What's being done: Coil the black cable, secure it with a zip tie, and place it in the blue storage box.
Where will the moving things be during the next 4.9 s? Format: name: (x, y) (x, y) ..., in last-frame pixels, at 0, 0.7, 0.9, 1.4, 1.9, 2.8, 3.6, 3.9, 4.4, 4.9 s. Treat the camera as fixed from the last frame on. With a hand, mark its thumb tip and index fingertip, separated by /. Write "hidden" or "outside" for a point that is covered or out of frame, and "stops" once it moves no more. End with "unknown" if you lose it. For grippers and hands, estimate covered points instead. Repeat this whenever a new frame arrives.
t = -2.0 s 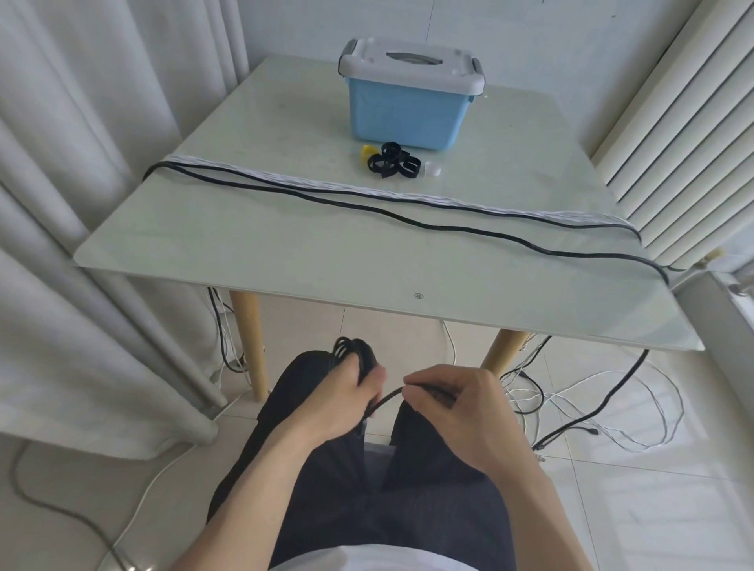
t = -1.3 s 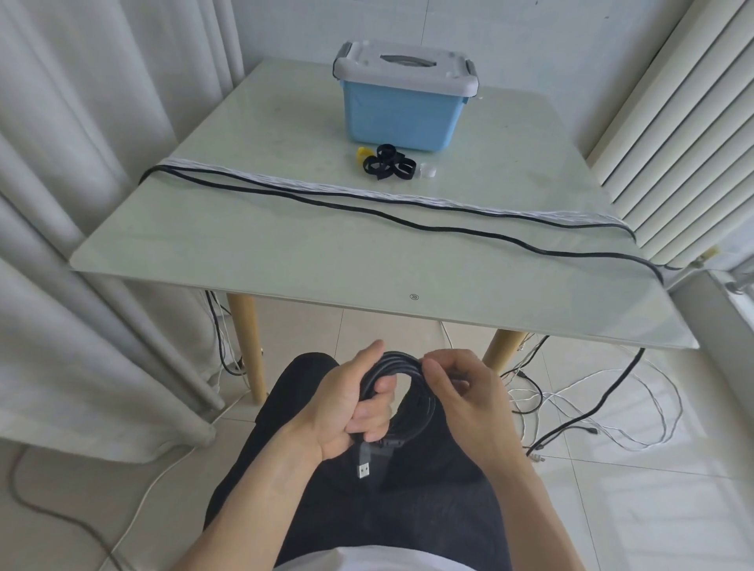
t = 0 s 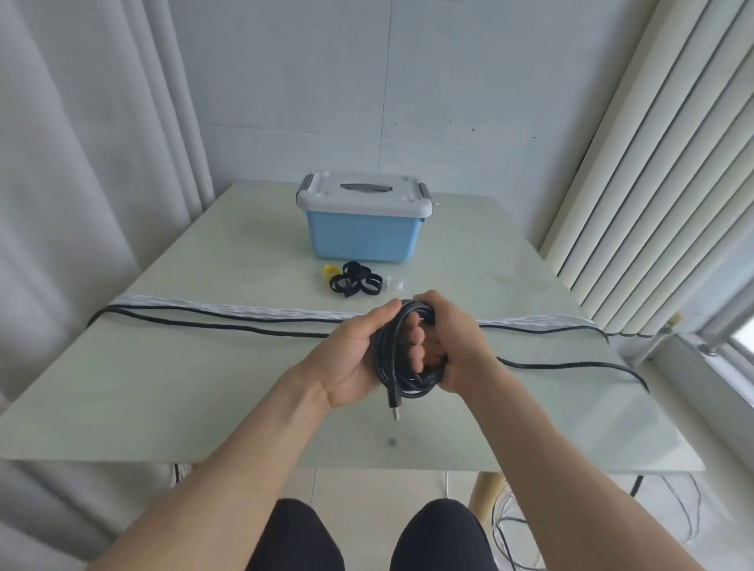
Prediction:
black USB cable: (408, 350) (282, 244) (283, 240) (297, 243) (299, 243) (320, 247) (317, 250) (320, 249) (322, 263) (310, 240)
black strap tie: (356, 279) (356, 279) (356, 279) (356, 279) (350, 273) (358, 264) (362, 266) (362, 268) (360, 269) (367, 260)
left hand: (403, 301)/(418, 325) (269, 236)/(280, 267) (273, 235)/(286, 264) (291, 243)/(302, 268) (294, 244)/(303, 267) (342, 251)/(335, 256) (336, 250)/(330, 255) (322, 234)/(326, 264) (302, 245)/(309, 281) (321, 245)/(332, 264)
right hand: (413, 302)/(419, 323) (382, 280)/(370, 253) (385, 280)/(379, 276) (368, 264)/(365, 248) (345, 276)/(347, 268) (334, 272)/(359, 277) (343, 263)/(340, 256) (337, 257)/(338, 264) (340, 270)/(358, 275) (350, 253)/(354, 260)

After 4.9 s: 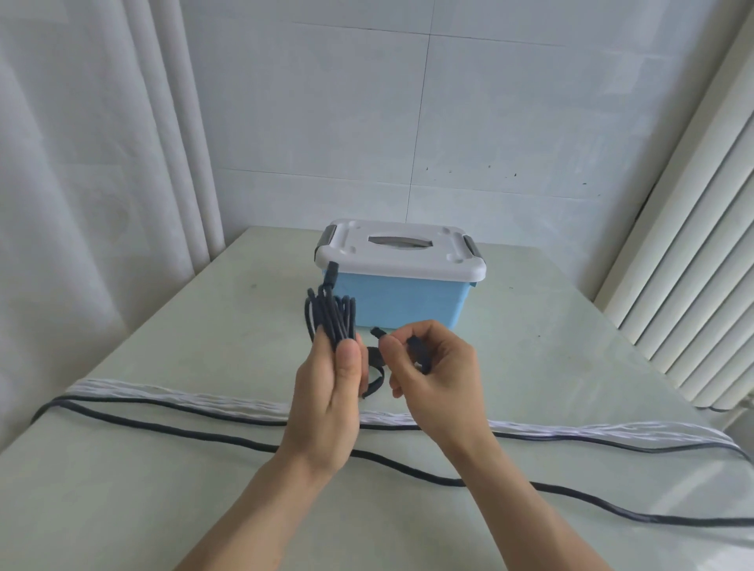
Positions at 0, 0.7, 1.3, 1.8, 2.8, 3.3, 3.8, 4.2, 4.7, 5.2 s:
black USB cable: (332, 325) (359, 338) (362, 358) (357, 334) (388, 342) (375, 351) (381, 379) (397, 397) (410, 405) (415, 420)
black strap tie: (410, 348) (410, 361) (419, 362) (407, 359) (428, 342) (399, 338) (396, 341) (409, 335) stops
left hand: (348, 335)/(362, 357) (374, 343)/(385, 347) (394, 351)/(375, 362) (376, 344)/(354, 316) (380, 347)/(375, 335) (373, 345)/(372, 341) (370, 343)/(373, 345) (397, 366)/(390, 366) (414, 379)/(396, 381) (415, 399)/(400, 387)
right hand: (386, 339)/(393, 350) (387, 357)/(366, 350) (386, 351)/(368, 332) (374, 354)/(361, 320) (387, 349)/(417, 325) (384, 347)/(390, 355) (389, 353)/(385, 351) (404, 341)/(397, 344) (407, 342)/(408, 361) (407, 344)/(404, 360)

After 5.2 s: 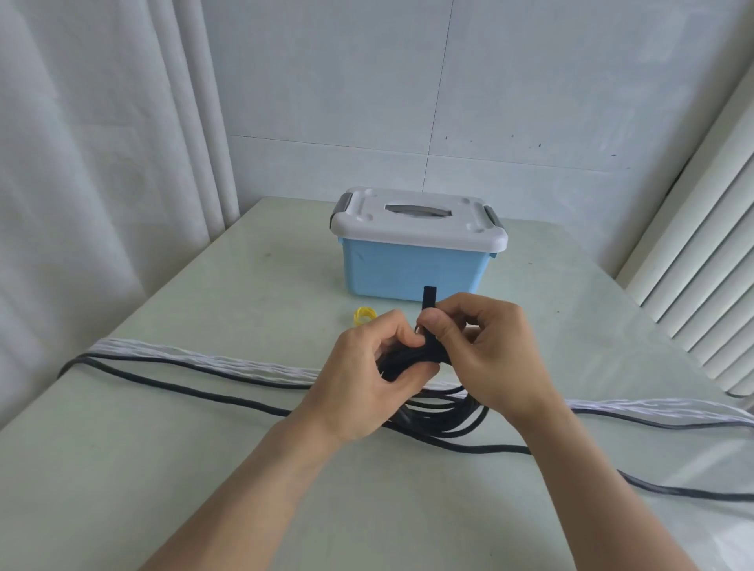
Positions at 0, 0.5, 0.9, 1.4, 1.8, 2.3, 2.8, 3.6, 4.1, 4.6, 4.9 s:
black USB cable: (432, 386) (443, 383) (446, 384) (441, 378) (419, 363) (417, 377) (427, 380) (424, 369) (413, 384) (536, 292) (521, 268)
black strap tie: (429, 301) (435, 314) (430, 326) (431, 337) (400, 331) (404, 343) (407, 342) (418, 325) (408, 336) (544, 258) hidden
left hand: (432, 366)/(417, 353) (437, 358)/(425, 343) (444, 353)/(427, 342) (431, 342)/(429, 326) (398, 334)/(400, 326) (396, 342)/(400, 336) (431, 357)/(410, 345) (406, 314)/(427, 320) (392, 323)/(413, 330) (347, 229)/(330, 212) (354, 195)/(321, 185)
right hand: (425, 310)/(422, 326) (429, 321)/(423, 332) (427, 334)/(432, 348) (434, 325)/(426, 345) (416, 331)/(415, 313) (427, 355)/(401, 328) (420, 351)/(410, 325) (418, 342)/(411, 317) (399, 348)/(405, 330) (552, 273)/(563, 262) (523, 218)/(517, 211)

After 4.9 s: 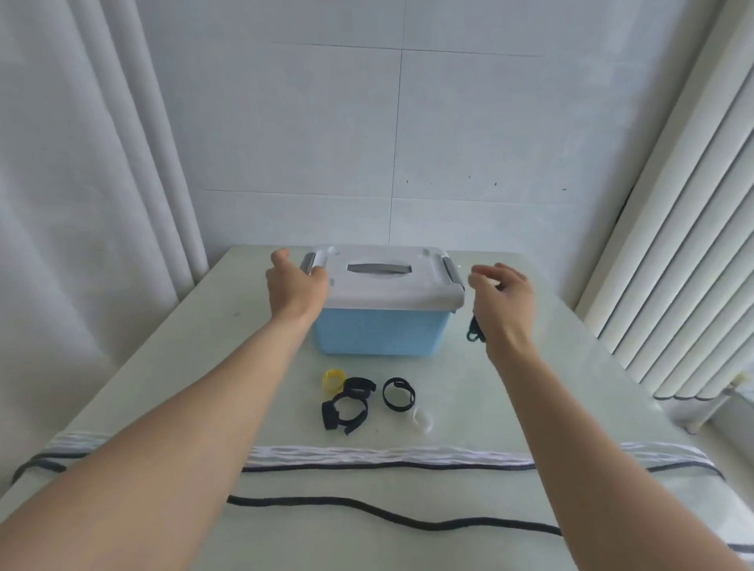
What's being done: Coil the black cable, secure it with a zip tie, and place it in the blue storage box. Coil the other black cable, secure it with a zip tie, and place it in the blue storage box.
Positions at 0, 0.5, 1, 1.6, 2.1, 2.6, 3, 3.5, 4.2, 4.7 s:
black USB cable: (478, 325) (457, 325) (460, 327) (517, 277) (508, 248) (504, 191) (385, 251) hidden hidden hidden
white box lid with gray handle: (381, 276) (382, 272) (383, 273) (383, 271) (385, 269) (370, 214) (230, 278) (215, 329) stops
left hand: (314, 263)/(282, 252) (309, 254)/(295, 267) (298, 267)/(283, 262) (310, 257)/(322, 261) (378, 310)/(381, 268) (356, 240)/(346, 219) (256, 283)/(247, 277) (300, 318)/(317, 272) (303, 321)/(301, 269) (272, 465)/(298, 473)
right hand: (475, 277)/(470, 270) (455, 256)/(456, 265) (456, 260)/(456, 279) (466, 261)/(474, 247) (469, 235)/(456, 225) (477, 228)/(446, 219) (410, 283)/(385, 296) (342, 283)/(364, 306) (330, 305)/(340, 270) (341, 508)/(364, 486)

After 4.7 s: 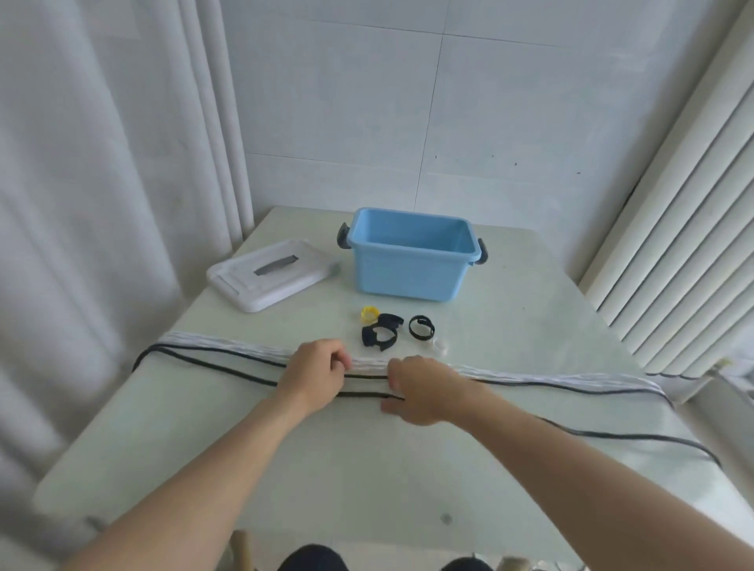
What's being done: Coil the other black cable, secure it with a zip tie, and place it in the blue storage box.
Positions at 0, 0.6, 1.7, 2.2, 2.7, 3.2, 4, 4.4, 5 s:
thick black HDMI cable: (368, 394) (360, 390) (388, 390) (512, 431) (563, 488) (614, 455) (621, 399) (574, 479) (474, 537)
left hand: (329, 364)/(348, 370) (246, 401)/(230, 410) (270, 412)/(242, 443) (409, 429)/(421, 446) (550, 500)/(538, 519) (429, 526)/(424, 562) (491, 566)/outside (408, 513)/(432, 542) (333, 492)/(375, 507)
right hand: (380, 394)/(396, 384) (409, 397)/(416, 407) (512, 417)/(552, 455) (750, 496)/outside (561, 517)/(574, 527) outside (735, 437)/(712, 463) (688, 532)/(685, 556) outside

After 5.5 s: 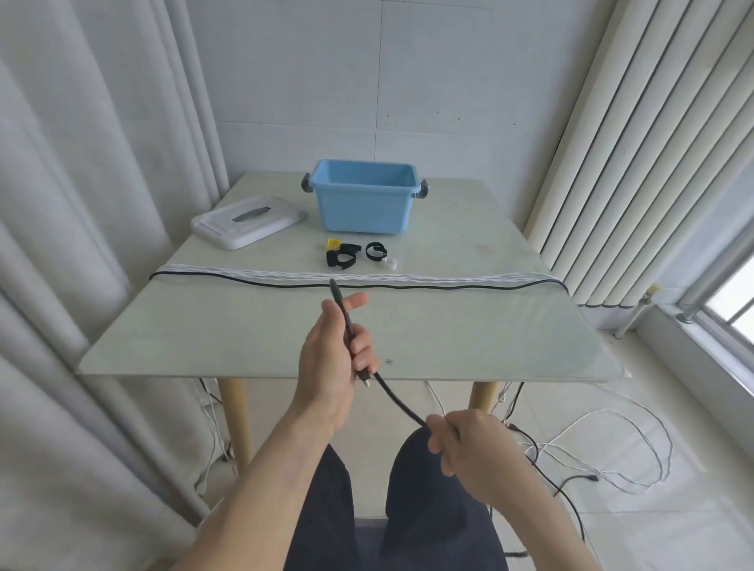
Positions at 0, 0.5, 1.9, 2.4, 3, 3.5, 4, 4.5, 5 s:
thick black HDMI cable: (395, 398) (396, 372) (364, 400) (411, 410) (409, 404) (404, 419) (426, 399) (411, 387) (373, 372)
left hand: (336, 301)/(368, 300) (409, 380)/(426, 366) (382, 353)/(398, 333) (404, 409)/(414, 444) (391, 374)/(414, 397) (394, 361)/(402, 403) (402, 359)/(437, 380) (384, 351)/(367, 378) (337, 334)/(317, 357)
right hand: (442, 424)/(439, 454) (416, 453)/(409, 441) (392, 451)/(379, 466) (412, 420)/(444, 394) (431, 367)/(428, 396) (421, 367)/(432, 418) (429, 348)/(453, 383) (427, 333)/(444, 373) (419, 352)/(418, 381)

